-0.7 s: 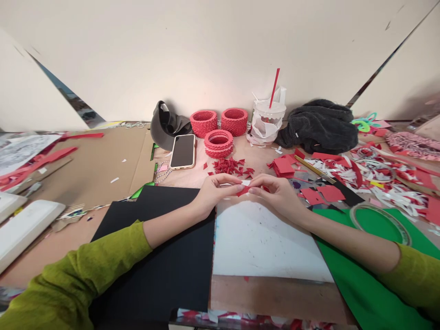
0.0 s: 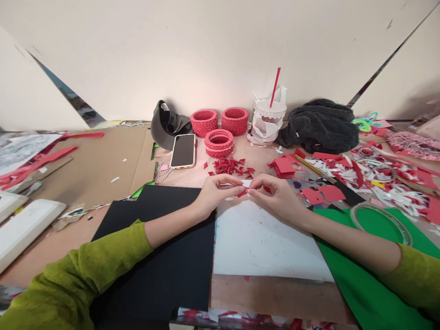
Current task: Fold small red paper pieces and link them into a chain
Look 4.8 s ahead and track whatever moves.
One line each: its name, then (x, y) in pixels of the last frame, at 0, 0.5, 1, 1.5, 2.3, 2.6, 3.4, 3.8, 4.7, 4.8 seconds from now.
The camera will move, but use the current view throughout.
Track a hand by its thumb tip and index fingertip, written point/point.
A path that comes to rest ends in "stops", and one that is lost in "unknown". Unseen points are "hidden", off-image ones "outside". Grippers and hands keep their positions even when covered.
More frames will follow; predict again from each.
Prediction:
left hand: (245, 190)/(242, 186) (245, 189)/(245, 185) (248, 194)/(247, 188) (248, 194)/(246, 188) (246, 188)/(243, 176) (245, 188)/(242, 182) (246, 189)/(244, 184) (246, 191)/(244, 185) (246, 189)/(247, 185) (247, 191)/(248, 185)
right hand: (249, 190)/(250, 194) (252, 190)/(248, 194) (251, 189)/(254, 186) (250, 188)/(250, 192) (252, 185)/(251, 189) (249, 187)/(249, 188) (251, 184)/(250, 189) (253, 187)/(251, 188) (256, 196)/(244, 194) (255, 194)/(245, 195)

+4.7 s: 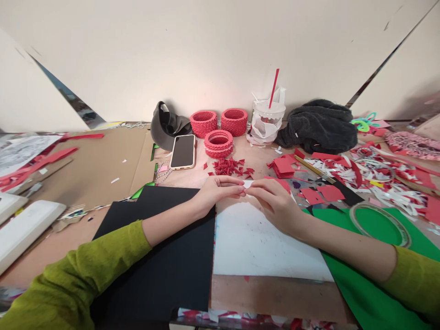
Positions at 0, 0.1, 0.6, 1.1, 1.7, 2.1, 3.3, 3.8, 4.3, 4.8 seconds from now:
left hand: (246, 189)/(246, 185) (247, 192)/(248, 186) (249, 198)/(251, 176) (247, 192)/(246, 186) (247, 192)/(246, 192) (243, 187)/(242, 185) (248, 196)/(248, 182) (245, 191)/(242, 184) (246, 189)/(247, 185) (247, 190)/(250, 193)
right hand: (255, 196)/(243, 194) (255, 194)/(245, 195) (252, 190)/(246, 189) (251, 189)/(249, 189) (250, 192)/(250, 195) (255, 186)/(249, 186) (258, 188)/(248, 182) (255, 186)/(253, 181) (255, 186)/(249, 185) (252, 187)/(249, 189)

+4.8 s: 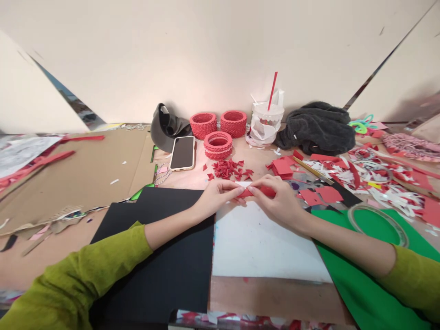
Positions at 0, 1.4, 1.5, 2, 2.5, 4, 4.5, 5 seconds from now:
left hand: (246, 191)/(249, 194) (245, 192)/(244, 194) (245, 191)/(243, 191) (246, 195)/(245, 191) (248, 198)/(250, 189) (248, 196)/(249, 194) (246, 198)/(243, 189) (244, 191)/(244, 186)
right hand: (251, 189)/(248, 191) (252, 188)/(247, 190) (257, 185)/(248, 188) (247, 197)/(248, 195) (250, 189)/(251, 190) (252, 189)/(249, 189) (248, 195)/(244, 186) (251, 191)/(242, 181)

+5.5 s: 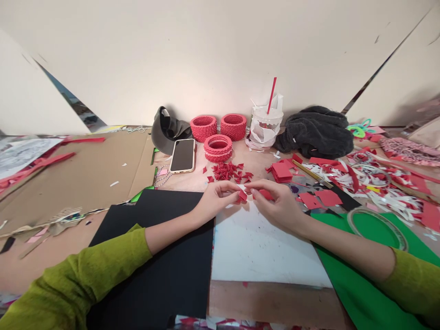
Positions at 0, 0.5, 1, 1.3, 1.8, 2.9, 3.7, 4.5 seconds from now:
left hand: (244, 194)/(245, 194) (246, 195)/(248, 196) (244, 193)/(245, 195) (244, 190)/(246, 194) (246, 194)/(247, 199) (244, 190)/(245, 193) (247, 201)/(245, 202) (248, 200)/(247, 203)
right hand: (254, 191)/(246, 189) (253, 193)/(248, 190) (254, 193)/(247, 195) (253, 196)/(246, 198) (251, 193)/(250, 199) (248, 201)/(243, 201) (250, 192)/(250, 193) (247, 192)/(247, 192)

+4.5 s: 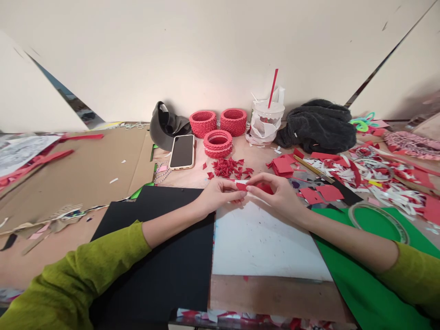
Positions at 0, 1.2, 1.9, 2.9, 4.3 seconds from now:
left hand: (249, 195)/(248, 199) (245, 190)/(242, 186) (245, 192)/(241, 187) (247, 196)/(247, 190) (245, 189)/(241, 181)

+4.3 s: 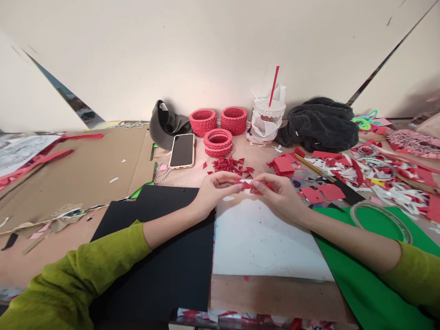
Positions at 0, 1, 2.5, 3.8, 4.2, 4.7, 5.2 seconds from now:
left hand: (246, 189)/(242, 180) (246, 190)/(242, 185) (245, 191)/(245, 187) (248, 196)/(252, 184) (246, 199)/(251, 183) (248, 196)/(251, 194) (247, 195)/(249, 195)
right hand: (254, 183)/(251, 190) (249, 185)/(250, 191) (254, 192)/(248, 193) stops

